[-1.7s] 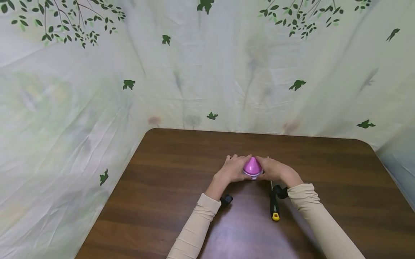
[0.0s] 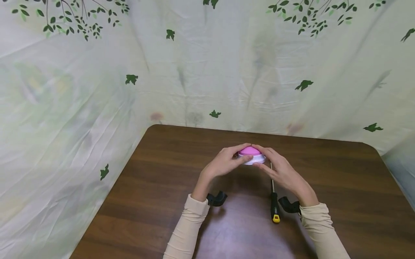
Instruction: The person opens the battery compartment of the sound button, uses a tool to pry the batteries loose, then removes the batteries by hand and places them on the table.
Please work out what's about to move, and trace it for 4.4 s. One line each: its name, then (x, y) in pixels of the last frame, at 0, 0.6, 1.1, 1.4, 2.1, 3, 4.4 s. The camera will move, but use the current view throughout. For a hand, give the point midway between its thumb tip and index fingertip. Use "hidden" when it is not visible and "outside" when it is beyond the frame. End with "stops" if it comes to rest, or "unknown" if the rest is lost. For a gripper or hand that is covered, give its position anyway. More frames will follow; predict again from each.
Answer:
small white battery cover: hidden hidden (261, 150) (262, 150) (262, 155) (266, 156) (255, 163)
right hand: (248, 155) (256, 148) (258, 146) (260, 146) (255, 157) (253, 155) (254, 158)

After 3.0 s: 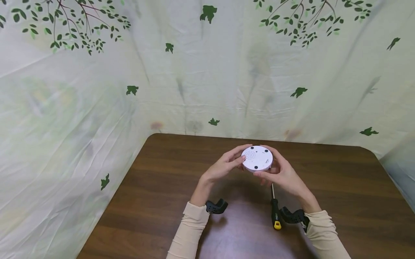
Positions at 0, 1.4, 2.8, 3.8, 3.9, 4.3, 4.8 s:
pink and white round sound button: (257, 159) (254, 162) (243, 170) (240, 168) stops
small white battery cover: (264, 160) (254, 168) (242, 176) hidden hidden hidden (240, 173)
left hand: (244, 153) (246, 161) (237, 170) stops
right hand: (251, 160) (252, 164) (241, 171) (237, 171) (237, 171) (238, 173) (239, 174)

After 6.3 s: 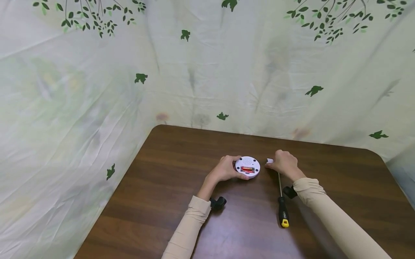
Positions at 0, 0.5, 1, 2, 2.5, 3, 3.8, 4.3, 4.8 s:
black and yellow screwdriver: (281, 200) (281, 200) (286, 200) (319, 178) (309, 170) (300, 168) (303, 177) (307, 176) (297, 170)
right hand: (265, 166) (282, 174) (278, 212) (320, 181) (314, 170) (304, 164) (311, 181) (313, 178) (303, 167)

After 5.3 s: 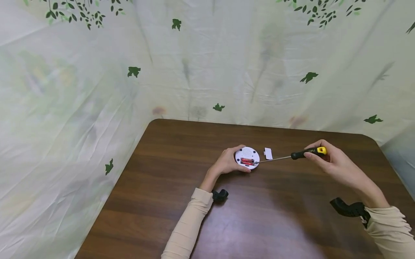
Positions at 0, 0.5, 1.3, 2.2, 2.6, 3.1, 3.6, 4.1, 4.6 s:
black and yellow screwdriver: (294, 156) (293, 155) (293, 156) (293, 157) (297, 154) (301, 167) (307, 167) (317, 165) (318, 166)
right hand: (300, 153) (299, 152) (298, 153) (298, 154) (303, 152) (308, 169) (316, 171) (324, 173) (321, 174)

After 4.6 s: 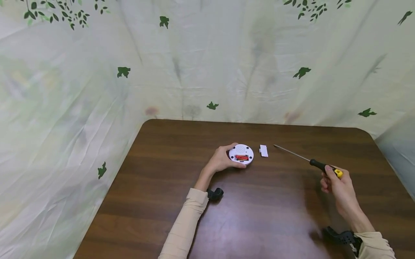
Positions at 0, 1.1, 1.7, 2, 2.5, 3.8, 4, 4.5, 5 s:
black and yellow screwdriver: (313, 162) (284, 183) (285, 187) stops
red battery: (242, 156) (242, 157) (243, 159) (243, 159) (244, 158) (247, 159) (251, 157) (291, 151) (306, 150)
right hand: (316, 170) (283, 203) (251, 161) (247, 161) (245, 160) (245, 158) (252, 156) (290, 152) (304, 152)

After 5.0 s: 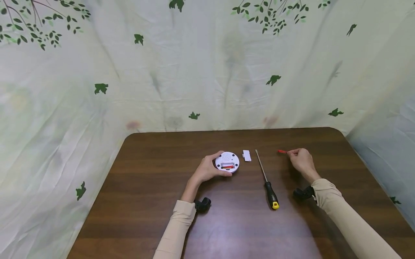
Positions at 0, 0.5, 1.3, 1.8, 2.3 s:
red battery: (283, 152) (282, 153) (277, 154) (274, 154) (274, 154)
red battery: (228, 168) (228, 167) (227, 167) (227, 167) (240, 158)
right hand: (282, 153) (277, 158) (246, 154) (225, 167) (236, 160)

